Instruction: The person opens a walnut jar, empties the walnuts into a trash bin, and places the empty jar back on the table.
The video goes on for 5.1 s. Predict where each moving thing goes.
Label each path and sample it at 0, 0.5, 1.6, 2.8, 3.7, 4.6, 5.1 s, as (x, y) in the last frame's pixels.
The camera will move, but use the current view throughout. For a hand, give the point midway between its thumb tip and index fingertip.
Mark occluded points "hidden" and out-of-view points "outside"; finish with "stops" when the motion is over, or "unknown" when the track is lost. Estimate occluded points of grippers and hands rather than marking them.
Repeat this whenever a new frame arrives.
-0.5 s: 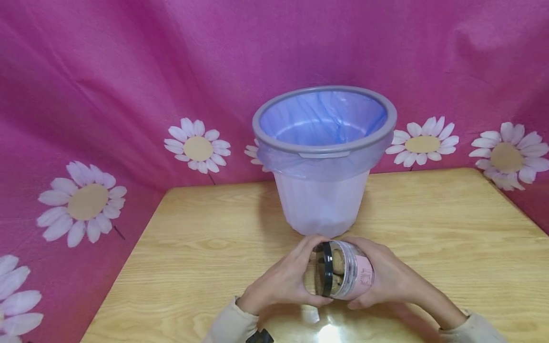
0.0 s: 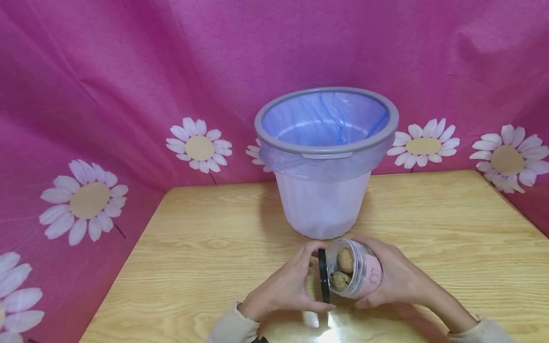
clear walnut jar with pink label: (356, 270) (357, 269) (358, 274) (361, 273) (368, 270) stops
black round jar lid: (323, 276) (304, 283) (291, 291) (293, 300) stops
left hand: (330, 271) (311, 278) (295, 278) (299, 291) (269, 211) (263, 187) (264, 177)
right hand: (351, 267) (355, 268) (355, 273) (358, 271) (365, 269) stops

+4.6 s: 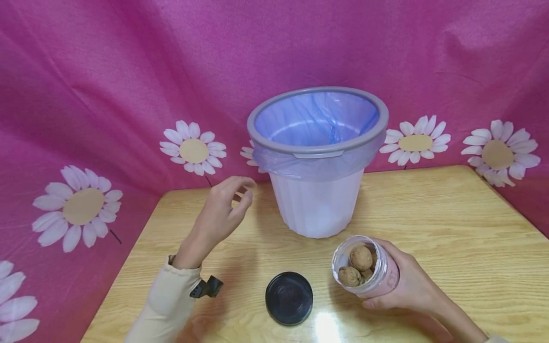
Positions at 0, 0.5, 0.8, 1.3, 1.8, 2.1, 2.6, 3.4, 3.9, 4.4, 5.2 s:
clear walnut jar with pink label: (365, 268) (365, 268) (364, 268) (364, 269) (364, 270) (364, 270) (365, 269) (374, 251) (382, 237) (391, 226) (395, 212)
left hand: (257, 188) (258, 177) (257, 170) (258, 158) (257, 152) (262, 148) (265, 144) stops
right hand: (362, 267) (362, 267) (362, 268) (361, 268) (361, 269) (361, 269) (363, 267) (371, 251) (379, 239) (389, 229) (391, 215)

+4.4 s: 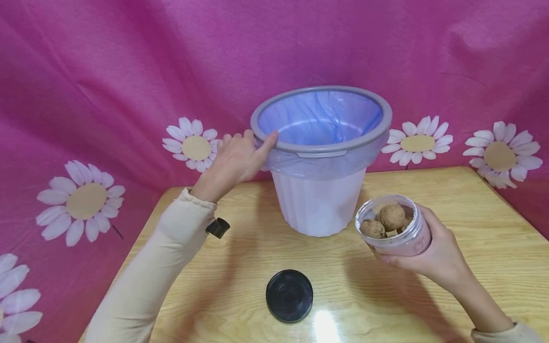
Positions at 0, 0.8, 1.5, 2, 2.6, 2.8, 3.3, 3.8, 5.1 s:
clear walnut jar with pink label: (393, 226) (397, 212) (410, 188) (416, 165) (416, 144) (415, 140) (413, 120) (411, 105) (404, 91)
right hand: (390, 229) (393, 215) (405, 194) (409, 175) (410, 156) (409, 153) (408, 135) (408, 117) (406, 98)

